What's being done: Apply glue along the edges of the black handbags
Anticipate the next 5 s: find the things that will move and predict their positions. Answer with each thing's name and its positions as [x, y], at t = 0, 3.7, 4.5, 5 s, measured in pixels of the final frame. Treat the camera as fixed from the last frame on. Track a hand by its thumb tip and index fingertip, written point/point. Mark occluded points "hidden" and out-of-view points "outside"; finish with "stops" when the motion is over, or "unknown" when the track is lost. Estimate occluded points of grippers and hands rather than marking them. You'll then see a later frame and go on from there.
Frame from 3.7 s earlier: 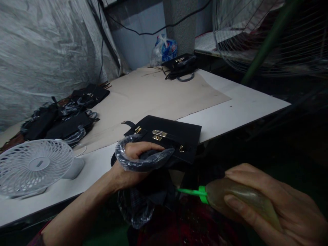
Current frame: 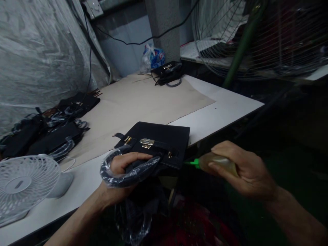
black handbag with plastic-wrapped handles: [151, 161] [138, 121] [131, 122] [137, 126]
glue bottle with green nozzle: [215, 165] [153, 122] [166, 130] [253, 142]
left hand: [146, 167]/[153, 159] [146, 135]/[138, 126] [110, 115]/[112, 106] [133, 100]/[136, 97]
right hand: [213, 162]/[211, 156] [156, 115]/[142, 112] [173, 115]/[167, 115] [261, 127]/[242, 124]

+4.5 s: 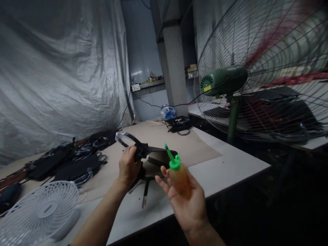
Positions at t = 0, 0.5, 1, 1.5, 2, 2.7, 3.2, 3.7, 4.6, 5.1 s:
black handbag with plastic-wrapped handles: [150, 164] [155, 168] [174, 185] [173, 196] [173, 198] [180, 199] [185, 198] [185, 199] [184, 198] [182, 201]
glue bottle with green nozzle: [179, 178] [260, 205] [253, 190] [231, 181] [228, 180] [229, 176] [227, 180] [235, 179] [229, 190] [228, 190]
left hand: [136, 156]/[139, 149] [155, 148]/[157, 145] [193, 165]/[188, 160] [191, 174]/[188, 173] [190, 173]/[188, 174] [189, 173]/[190, 176] [189, 172]/[191, 175] [191, 173]/[191, 174] [187, 173]/[190, 172] [191, 174]/[194, 173]
right hand: [185, 166]/[180, 164] [259, 190]/[247, 184] [250, 183]/[253, 181] [229, 176]/[232, 174] [225, 174]/[228, 174] [224, 172]/[229, 171] [221, 176]/[226, 174] [227, 174]/[231, 171] [223, 185]/[226, 180] [226, 189]/[227, 185]

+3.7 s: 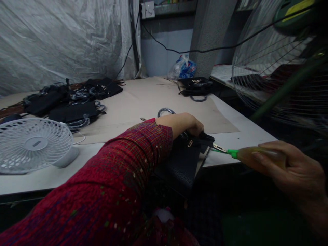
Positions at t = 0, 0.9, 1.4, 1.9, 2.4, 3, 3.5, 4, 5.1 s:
black handbag with plastic-wrapped handles: [182, 161] [182, 161] [179, 162] [176, 161] [176, 161] [176, 161] [173, 161] stops
glue bottle with green nozzle: [257, 158] [242, 167] [242, 167] [242, 170] [244, 177] [241, 180] [239, 186] [238, 200] [238, 190]
right hand: [251, 152]/[255, 149] [239, 161]/[242, 157] [240, 165]/[244, 161] [239, 170]/[241, 165] [239, 175]/[240, 168] [238, 182]/[238, 174] [236, 187]/[238, 179] [237, 196]/[235, 186] [236, 188]/[236, 184]

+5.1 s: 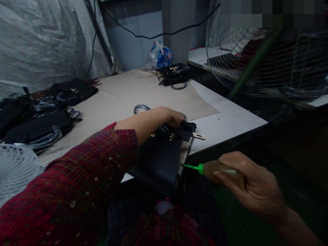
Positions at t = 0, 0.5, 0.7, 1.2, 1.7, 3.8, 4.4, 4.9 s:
black handbag with plastic-wrapped handles: [160, 157] [158, 157] [158, 156] [156, 157] [155, 157] [141, 133] [137, 146] [137, 147]
glue bottle with green nozzle: [219, 173] [218, 180] [220, 179] [217, 183] [220, 180] hidden [207, 158] [195, 156]
left hand: [180, 133]/[178, 133] [182, 133]/[179, 133] [182, 133]/[179, 133] [182, 133]/[178, 133] [182, 133]/[178, 133] [146, 97]/[146, 93] [145, 115]/[145, 108] [144, 120]/[143, 110]
right hand: [217, 172]/[217, 167] [216, 180]/[215, 175] [217, 176]/[216, 173] stops

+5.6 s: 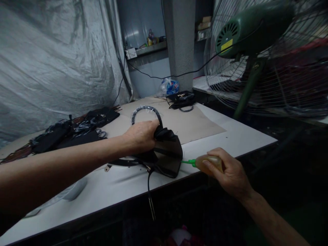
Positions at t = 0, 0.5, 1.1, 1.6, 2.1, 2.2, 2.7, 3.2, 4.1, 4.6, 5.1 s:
black handbag with plastic-wrapped handles: [151, 154] [146, 165] [147, 171] [148, 172] [148, 174] [149, 174] [148, 175] [149, 176] [152, 177] [152, 179] [152, 181]
glue bottle with green nozzle: [208, 164] [204, 156] [202, 160] [200, 159] [200, 160] [202, 164] [202, 162] [202, 163] [200, 171] [201, 172] [197, 169]
left hand: [155, 140]/[157, 133] [149, 151]/[152, 149] [150, 156]/[152, 153] [150, 157]/[152, 155] [151, 158]/[151, 156] [151, 158]/[151, 157] [151, 159]/[151, 158] [152, 161]/[152, 160] [152, 168]/[153, 165] [153, 170]/[153, 168] [152, 173]/[153, 170]
right hand: [206, 159]/[208, 157] [202, 154]/[204, 153] [197, 158]/[198, 157] [198, 159]/[198, 157] [198, 159]/[199, 158] [198, 160]/[199, 159] [199, 159]/[201, 158] [198, 159]/[201, 158] [200, 169]/[200, 166] [200, 168]/[200, 167] [194, 168]/[196, 168]

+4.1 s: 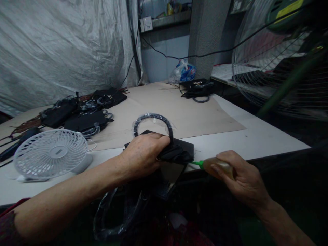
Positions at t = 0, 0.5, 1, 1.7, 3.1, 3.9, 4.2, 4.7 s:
black handbag with plastic-wrapped handles: [161, 165] [162, 167] [162, 169] [162, 170] [163, 171] [162, 171] [162, 170] [161, 174]
glue bottle with green nozzle: [216, 167] [217, 168] [214, 164] [220, 160] [219, 180] [214, 170] [225, 176] [223, 192]
left hand: [162, 157]/[163, 153] [163, 158]/[164, 156] [162, 161]/[163, 158] [162, 162]/[163, 160] [163, 163]/[164, 162] [163, 162]/[164, 161] [164, 162]/[164, 161] [163, 165]/[165, 162]
right hand: [216, 165]/[217, 162] [216, 164]/[215, 163] [211, 163]/[211, 163] [215, 156]/[217, 156] [212, 174]/[212, 172] [212, 168]/[214, 163] [221, 170]/[222, 164] [217, 182]/[214, 178]

